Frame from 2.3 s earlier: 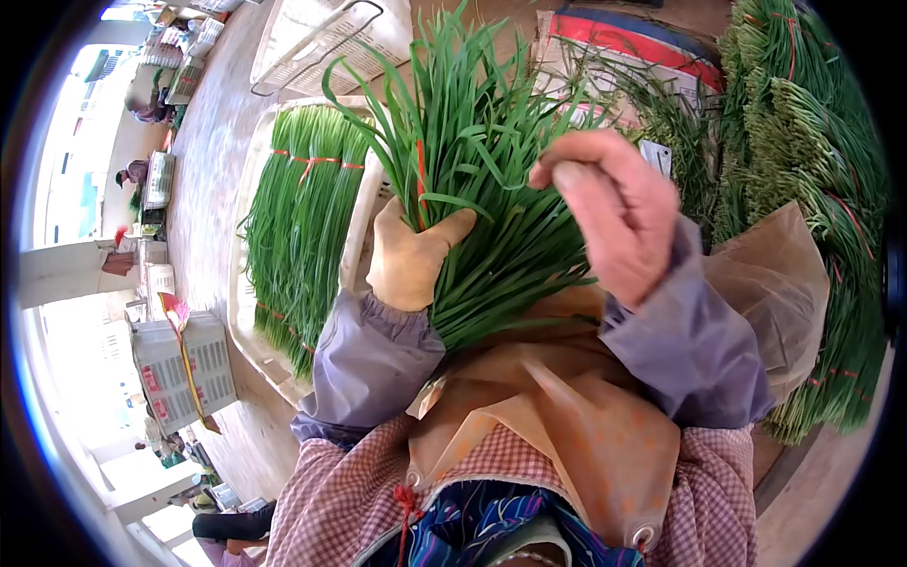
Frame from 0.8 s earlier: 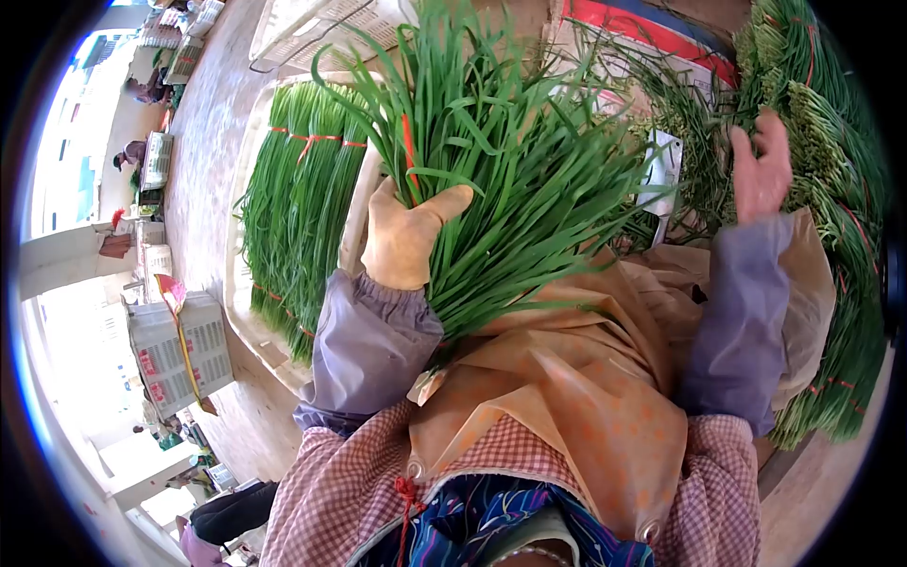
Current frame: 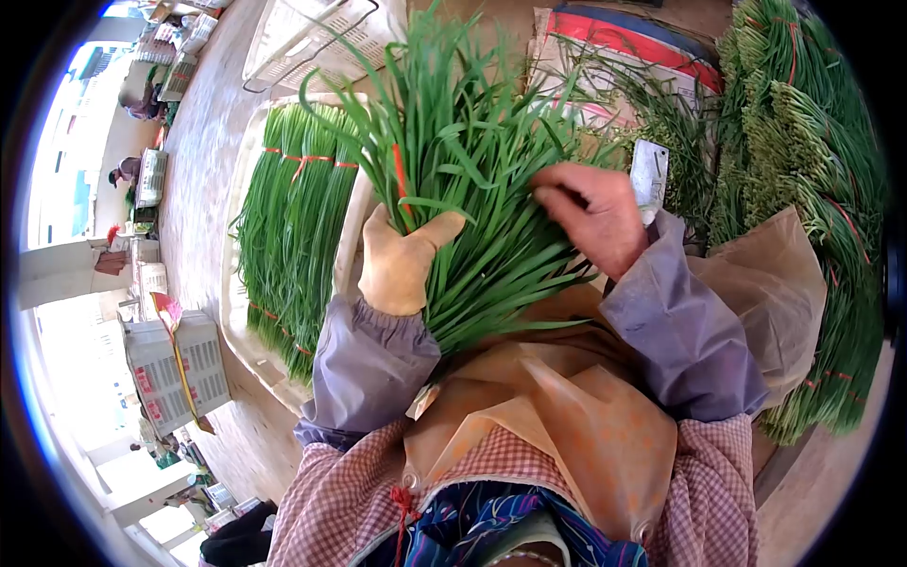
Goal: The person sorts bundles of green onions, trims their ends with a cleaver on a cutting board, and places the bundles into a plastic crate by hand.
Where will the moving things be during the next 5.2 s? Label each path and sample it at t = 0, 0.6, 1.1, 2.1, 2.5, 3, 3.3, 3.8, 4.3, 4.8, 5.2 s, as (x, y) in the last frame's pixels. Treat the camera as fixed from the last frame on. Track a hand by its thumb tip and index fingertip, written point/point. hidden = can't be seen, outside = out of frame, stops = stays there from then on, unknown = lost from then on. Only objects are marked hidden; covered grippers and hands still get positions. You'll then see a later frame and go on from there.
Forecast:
bundle of green onions tied with a red band: (471, 213) (476, 219) (458, 218) (504, 217) (479, 225) (478, 212) (480, 213) (482, 212) (486, 211) (474, 208) (451, 210)
left hand: (453, 213)/(438, 196) (437, 214)/(418, 189) (442, 212)/(432, 189) (486, 243)/(458, 168) (458, 227)/(446, 186) (460, 232)/(421, 197) (462, 235)/(435, 203) (472, 229)/(445, 206) (468, 227)/(443, 203) (465, 220)/(453, 192) (441, 219)/(444, 193)
right hand: (548, 190)/(544, 183) (525, 289)/(520, 259) (518, 214)/(515, 207) (500, 304)/(502, 259) (509, 327)/(513, 287) (578, 204)/(567, 189) (537, 168)/(543, 175) (516, 219)/(521, 207) (552, 175)/(552, 170) (543, 157)/(538, 146) (494, 218)/(483, 199)

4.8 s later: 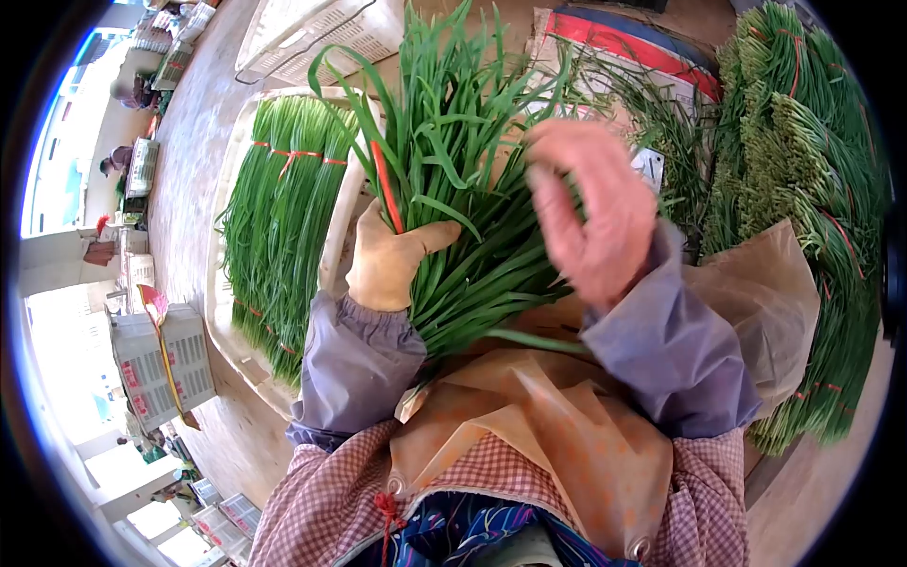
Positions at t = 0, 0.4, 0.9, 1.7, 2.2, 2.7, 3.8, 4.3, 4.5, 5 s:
bundle of green onions tied with a red band: (465, 213) (440, 214) (441, 203) (449, 216) (452, 212) (471, 214) (490, 202) (491, 211) (505, 222) (534, 238)
left hand: (455, 225)/(444, 194) (430, 223)/(434, 195) (441, 226)/(432, 192) (452, 230)/(446, 194) (453, 231)/(442, 192) (453, 234)/(447, 199) (463, 224)/(453, 202) (458, 235)/(456, 209) (471, 250)/(466, 233) (501, 271)/(488, 241)
right hand: (541, 163)/(537, 151) (486, 223)/(474, 203) (468, 252)/(469, 245) (484, 249)/(484, 244) (478, 286)/(473, 273) (598, 137)/(591, 141) (636, 93)/(630, 74) (573, 203)/(586, 196) (689, 118)/(681, 113) (575, 47)/(587, 55)

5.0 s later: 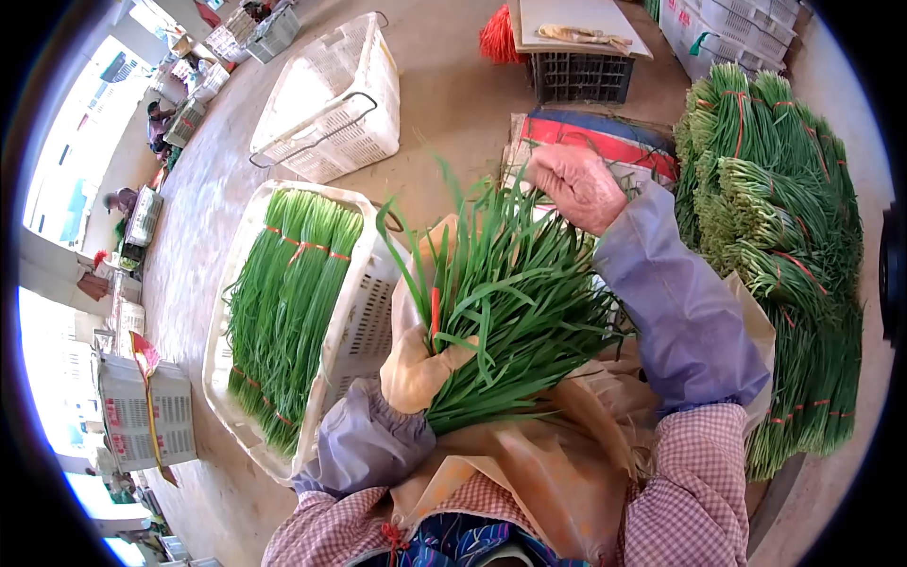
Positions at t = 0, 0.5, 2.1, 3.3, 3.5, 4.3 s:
bundle of green onions tied with a red band: (499, 319) (501, 322) (476, 325) (469, 323) (461, 324) (476, 337)
left hand: (474, 344)/(465, 323) (475, 333)/(464, 317) (413, 352)/(422, 297) (450, 365)/(470, 313) (457, 378)/(481, 338) (465, 388)/(469, 344)
right hand: (527, 174)/(537, 177) (541, 225)/(538, 216) (667, 238)/(662, 232) (547, 346)/(541, 322) (552, 346)/(537, 289) (537, 343)/(554, 324)

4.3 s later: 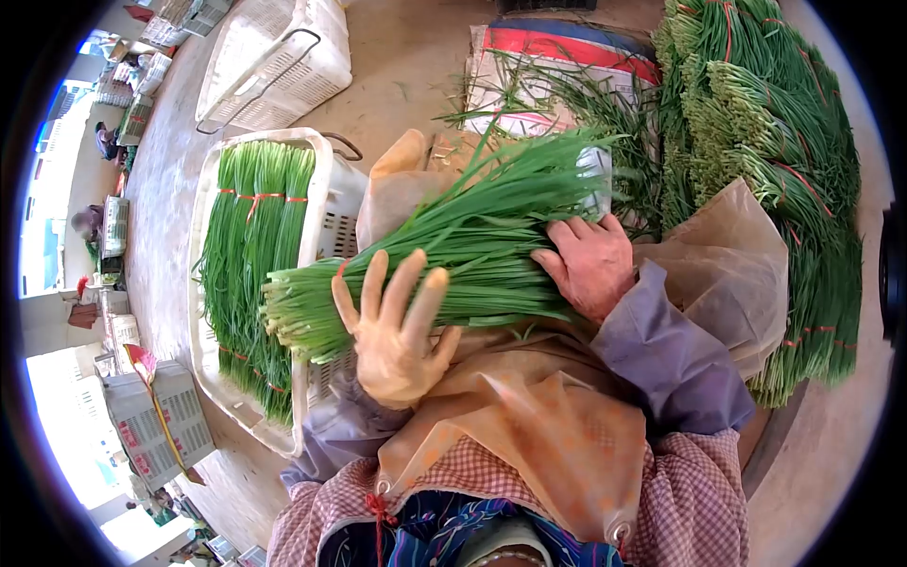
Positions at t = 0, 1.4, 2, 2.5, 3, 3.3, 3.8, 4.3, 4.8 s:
bundle of green onions tied with a red band: (453, 262) (451, 262) (460, 261) (468, 263) (415, 284) (405, 289) (404, 209) (483, 143) (488, 159)
right hand: (528, 261)/(545, 237) (527, 272)/(528, 254) (626, 219)/(623, 216) (589, 269)/(587, 249) (511, 260)/(500, 201) (469, 277)/(453, 231) (517, 243)/(509, 194) (536, 141)/(530, 134) (600, 125)/(596, 135)

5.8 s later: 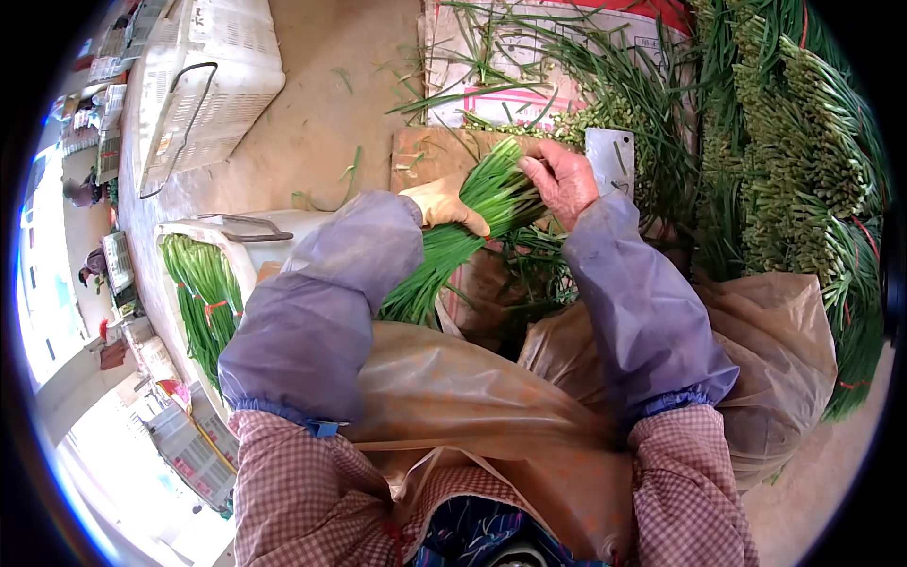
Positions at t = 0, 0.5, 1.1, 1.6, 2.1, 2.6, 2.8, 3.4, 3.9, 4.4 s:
bundle of green onions tied with a red band: (456, 231) (464, 223) (462, 223) (462, 216) (477, 188) (440, 205) stops
steel cleaver: (612, 164) (612, 164) (612, 164) (612, 164) (612, 164) (579, 159) (533, 167) (524, 166) (521, 151) (522, 159)
left hand: (490, 235)/(489, 188) (489, 227)/(485, 182) (484, 227)/(488, 181) (476, 215)/(472, 174) (502, 219)/(468, 138) (518, 205)/(480, 136) (515, 197)/(477, 144) (512, 197)/(482, 150) (501, 186)/(489, 160) (510, 200)/(489, 159)
right hand: (521, 163)/(523, 155) (598, 137)/(593, 141) (514, 179)/(520, 171) (718, 135)/(710, 138) (606, 230)/(625, 224) (588, 221)/(586, 209) (569, 231)/(573, 223) (565, 223)/(574, 225) (549, 207)/(555, 207) (556, 215)/(561, 214)

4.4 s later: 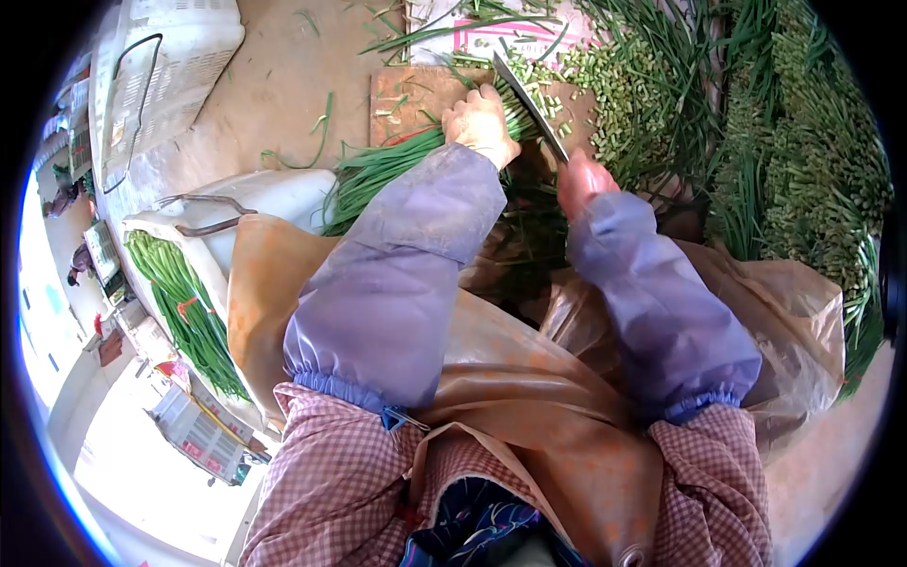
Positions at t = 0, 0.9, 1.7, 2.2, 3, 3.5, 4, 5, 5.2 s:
bundle of green onions tied with a red band: (429, 147) (423, 175) (487, 389) (535, 465) (542, 558) outside (233, 559) (180, 470) (148, 418)
steel cleaver: (527, 103) (649, 119) (649, 119) (649, 119) hidden hidden hidden hidden hidden
left hand: (511, 148)/(485, 101) (496, 181)/(468, 125) (573, 388)/(548, 378) (559, 457)/(565, 484) outside/(567, 542) outside outside/(172, 552) (166, 479)/(149, 445) (135, 409)/(120, 396)
right hand: (565, 167)/(570, 166) (540, 140)/(562, 127) (661, 498)/(683, 462) (642, 551)/(664, 523) (725, 451)/(733, 415) (563, 450)/(560, 398) (327, 511)/(252, 447) (199, 384)/(203, 367) (219, 360)/(216, 346)

